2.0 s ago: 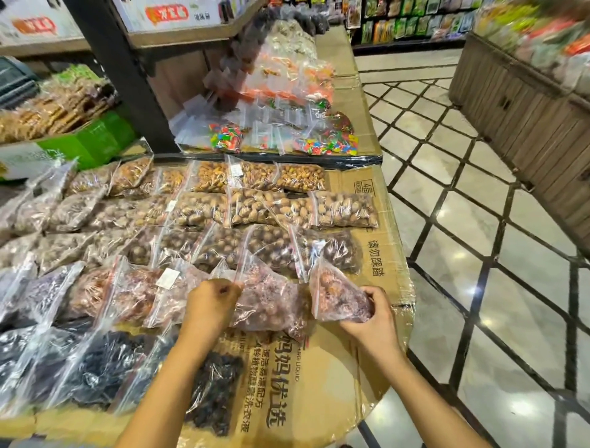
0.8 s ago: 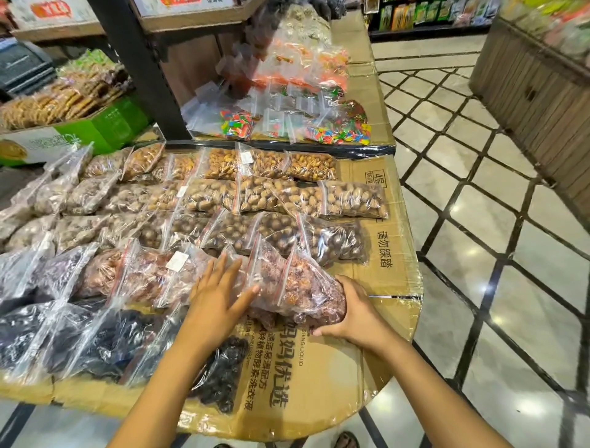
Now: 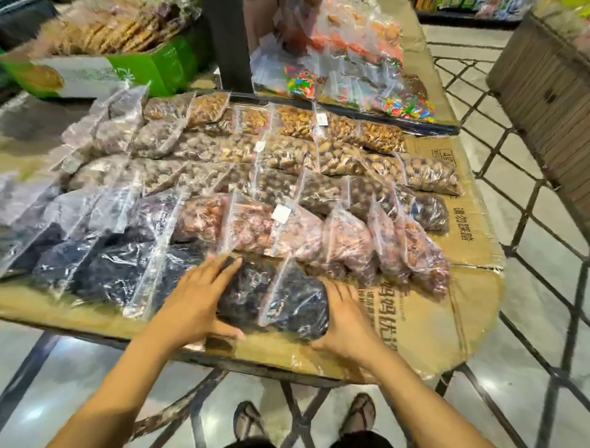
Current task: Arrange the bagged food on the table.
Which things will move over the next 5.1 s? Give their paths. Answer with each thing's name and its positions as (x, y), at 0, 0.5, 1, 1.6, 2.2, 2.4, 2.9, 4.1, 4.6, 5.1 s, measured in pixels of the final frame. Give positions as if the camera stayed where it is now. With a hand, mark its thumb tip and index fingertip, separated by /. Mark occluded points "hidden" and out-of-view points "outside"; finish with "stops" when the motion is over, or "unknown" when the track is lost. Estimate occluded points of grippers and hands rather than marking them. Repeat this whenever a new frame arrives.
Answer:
bag of black dried fruit: (297, 301) (305, 301) (289, 299) (313, 312) stops
bag of black dried fruit: (115, 272) (115, 272) (115, 272) (133, 275) (99, 269) stops
bag of black dried fruit: (18, 249) (18, 249) (18, 249) (18, 249) (18, 249) (41, 253) (38, 262) (16, 260) stops
bag of purple dried plums: hidden hidden outside outside outside outside outside (15, 193) (12, 196) (22, 201)
left hand: (248, 336)/(238, 256) (241, 313)/(249, 261) (207, 329)/(198, 257) (116, 319)/(132, 252) (74, 293)/(84, 235) (18, 280)/(30, 222) outside/(29, 233) outside outside/(0, 160) outside/(7, 166)
right hand: (303, 342)/(322, 273) (300, 340)/(312, 279) (239, 335)/(271, 262) (156, 315)/(182, 248) (105, 288)/(165, 237) (74, 253)/(121, 241) (65, 241)/(99, 252) (28, 184)/(23, 196) (80, 206)/(66, 211) (113, 201)/(124, 207)

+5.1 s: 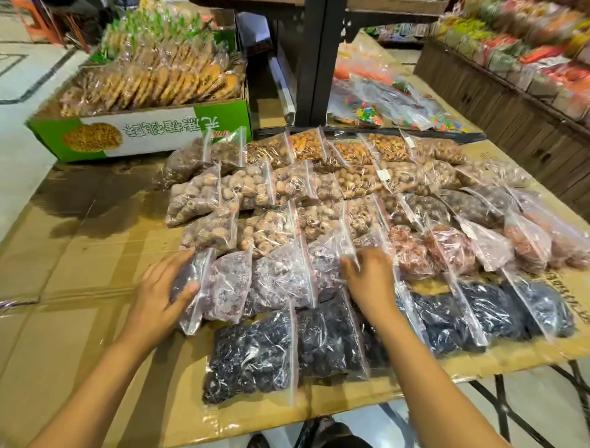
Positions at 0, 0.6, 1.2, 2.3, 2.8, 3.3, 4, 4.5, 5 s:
bag of purple dried plums: (330, 263) (329, 265) (342, 257) hidden hidden hidden hidden hidden hidden
bag of round brown nuts: (210, 231) (210, 231) (219, 231) (214, 250) (214, 250) (214, 250) hidden hidden hidden
bag of walnuts: (195, 196) (195, 196) (195, 196) (198, 187) (211, 187) (199, 184) hidden hidden hidden
bag of walnuts: (247, 187) (247, 187) (247, 187) (244, 181) (248, 175) (259, 172) hidden hidden hidden
left hand: (200, 278)/(197, 250) (215, 247)/(192, 212) (240, 233)/(232, 199) (199, 186)/(181, 171) (212, 187)/(193, 176) (266, 179)/(255, 160) (493, 273)/(456, 220) (479, 278)/(452, 226) (485, 273)/(448, 231)
right hand: (342, 258)/(350, 261) (327, 234)/(342, 223) (277, 220)/(281, 220) (266, 188)/(268, 193) (274, 178)/(279, 174) (350, 200)/(360, 190) (482, 273)/(498, 257) (506, 259)/(504, 271) (483, 270)/(489, 272)

